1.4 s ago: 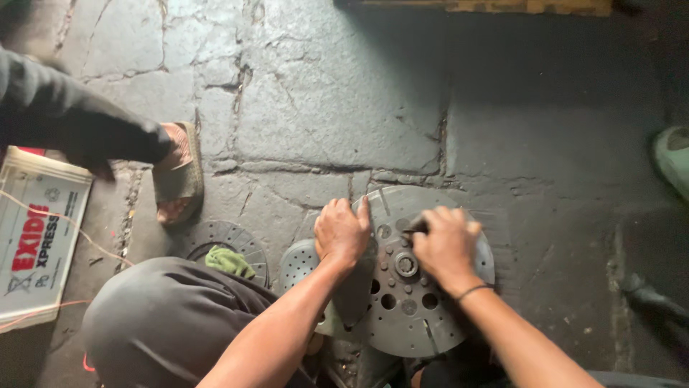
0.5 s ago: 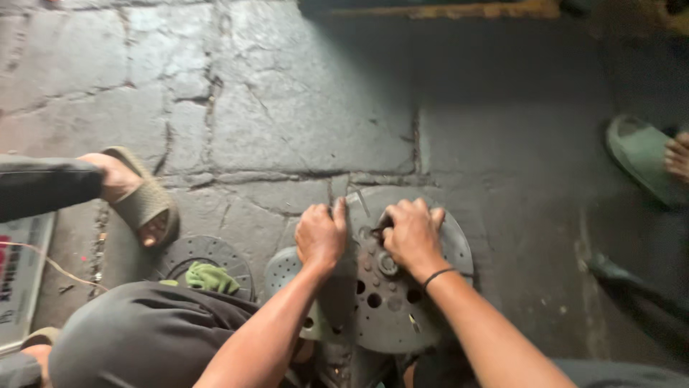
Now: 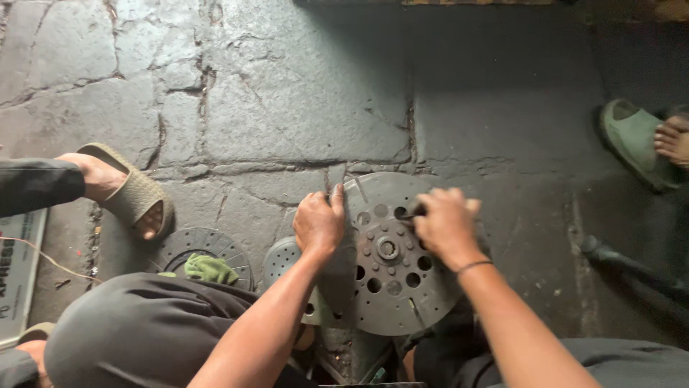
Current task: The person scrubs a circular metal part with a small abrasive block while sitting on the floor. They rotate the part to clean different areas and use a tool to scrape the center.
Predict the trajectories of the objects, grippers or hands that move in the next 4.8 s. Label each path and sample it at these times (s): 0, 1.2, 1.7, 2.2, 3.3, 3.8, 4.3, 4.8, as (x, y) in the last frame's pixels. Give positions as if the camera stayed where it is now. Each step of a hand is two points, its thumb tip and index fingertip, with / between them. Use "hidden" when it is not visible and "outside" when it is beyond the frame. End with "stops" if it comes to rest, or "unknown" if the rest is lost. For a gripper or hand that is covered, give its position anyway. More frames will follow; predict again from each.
small dark abrasive block: (416, 211) (402, 208) (419, 210) (383, 217) (399, 204) (403, 196) (402, 196) (400, 190)
right hand: (417, 220)/(418, 206) (403, 216)/(404, 201) (418, 220)/(417, 211) (388, 222)/(385, 213) (405, 209)/(402, 201) (409, 200)/(405, 196) (408, 198)/(405, 193) (407, 194)/(401, 184)

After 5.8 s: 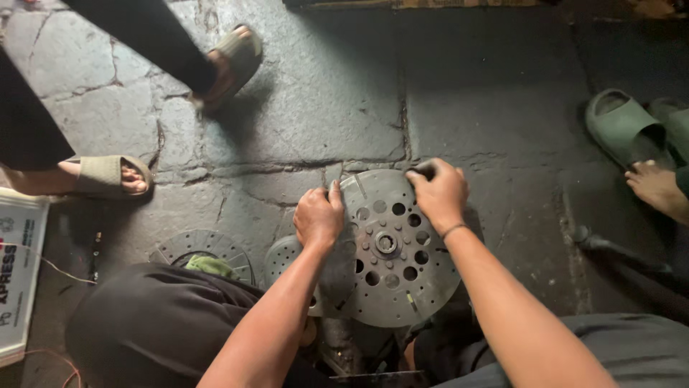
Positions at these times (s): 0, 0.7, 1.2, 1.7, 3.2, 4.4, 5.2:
small dark abrasive block: (423, 170) (455, 195) (453, 200) (441, 192) (458, 193) (453, 192) (447, 191)
left hand: (335, 183)/(328, 197) (416, 197)/(405, 157) (434, 220)/(442, 179) (346, 185)/(325, 163) (429, 354)/(447, 294) (411, 215)/(394, 166) (341, 179)/(329, 195)
right hand: (411, 172)/(418, 171) (455, 187)/(463, 193) (458, 192)/(465, 195) (453, 190)/(465, 196) (474, 191)/(475, 199) (470, 191)/(472, 195) (461, 188)/(467, 194)

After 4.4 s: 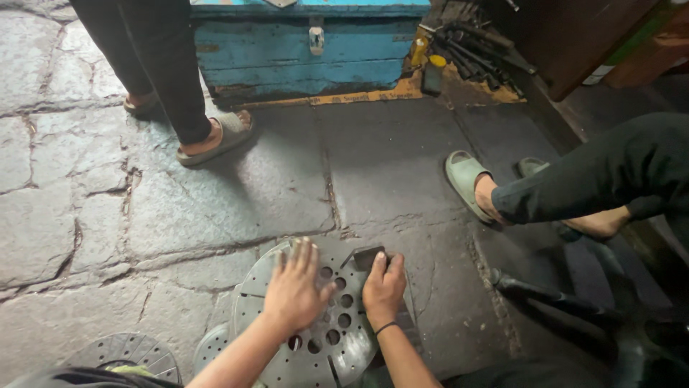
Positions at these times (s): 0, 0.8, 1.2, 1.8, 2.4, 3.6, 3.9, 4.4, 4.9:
small dark abrasive block: (368, 258) (363, 258) (362, 256) (362, 260) (359, 260) (358, 259) (354, 253) (382, 251) (353, 256)
left hand: (335, 285)/(313, 243) (268, 264)/(258, 281) (273, 269)/(261, 275) (313, 290)/(276, 246) (312, 287)/(283, 249) (317, 286)/(282, 242) (311, 287)/(286, 239) (300, 276)/(286, 244) (307, 280)/(281, 251)
right hand: (381, 254)/(384, 258) (373, 253)/(381, 257) (373, 251)/(381, 257) (370, 252)/(381, 259) (368, 252)/(379, 257) (366, 252)/(376, 258) (361, 242)/(373, 248) (377, 258)/(384, 247) (360, 269)/(356, 253)

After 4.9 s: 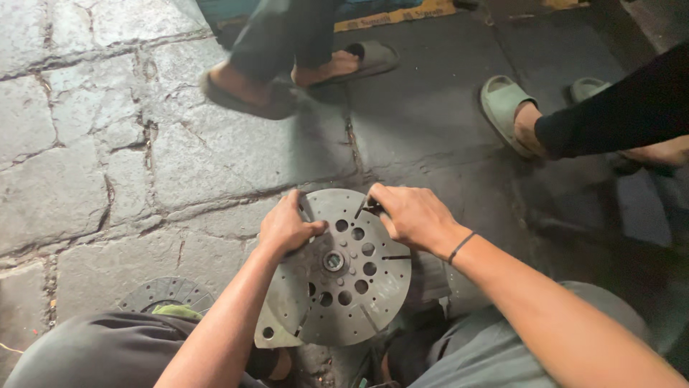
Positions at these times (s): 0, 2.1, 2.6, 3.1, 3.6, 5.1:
round perforated metal clutch plate with hub: (335, 262) (332, 216) (363, 242) (352, 245) (352, 253) (352, 244)
small dark abrasive block: (372, 203) (346, 191) (377, 186) (364, 190) (364, 193) (372, 207)
left hand: (325, 227)/(299, 196) (321, 220)/(312, 181) (326, 220)/(308, 187) (325, 223)/(304, 189) (324, 218)/(299, 195) (300, 188)/(293, 209)
right hand: (380, 217)/(376, 200) (361, 205)/(350, 183) (387, 197)/(380, 183) (372, 204)/(368, 188) (373, 209)/(368, 190) (364, 211)/(372, 208)

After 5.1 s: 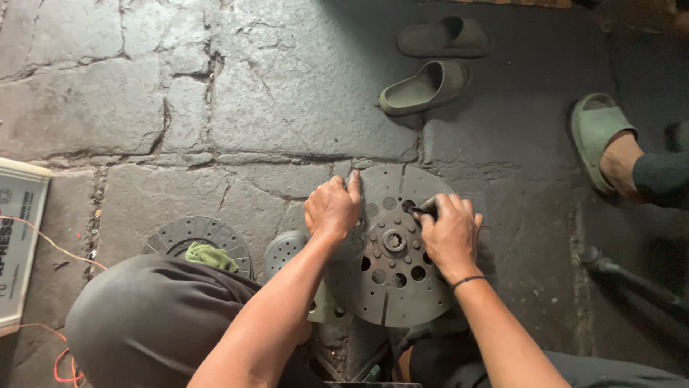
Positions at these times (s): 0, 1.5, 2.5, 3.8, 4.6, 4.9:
small dark abrasive block: (425, 210) (416, 201) (377, 204) (405, 196) (392, 205) (409, 188)
right hand: (416, 211)/(425, 210) (409, 207)/(409, 201) (386, 207)/(383, 197) (404, 207)/(402, 194) (402, 207)/(399, 194) (407, 202)/(407, 192)

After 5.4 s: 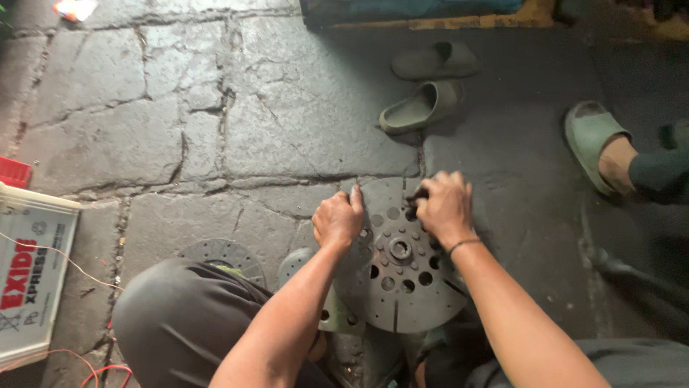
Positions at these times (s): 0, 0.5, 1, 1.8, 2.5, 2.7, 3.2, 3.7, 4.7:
small dark abrasive block: (418, 196) (409, 202) (404, 216) (402, 211) (405, 211) (406, 209) (400, 207) (406, 201) (406, 200)
right hand: (416, 207)/(416, 198) (409, 211)/(409, 204) (408, 217)/(409, 208) (407, 217)/(409, 206) (409, 215)/(414, 206) (409, 211)/(413, 202) (404, 210)/(410, 203) stops

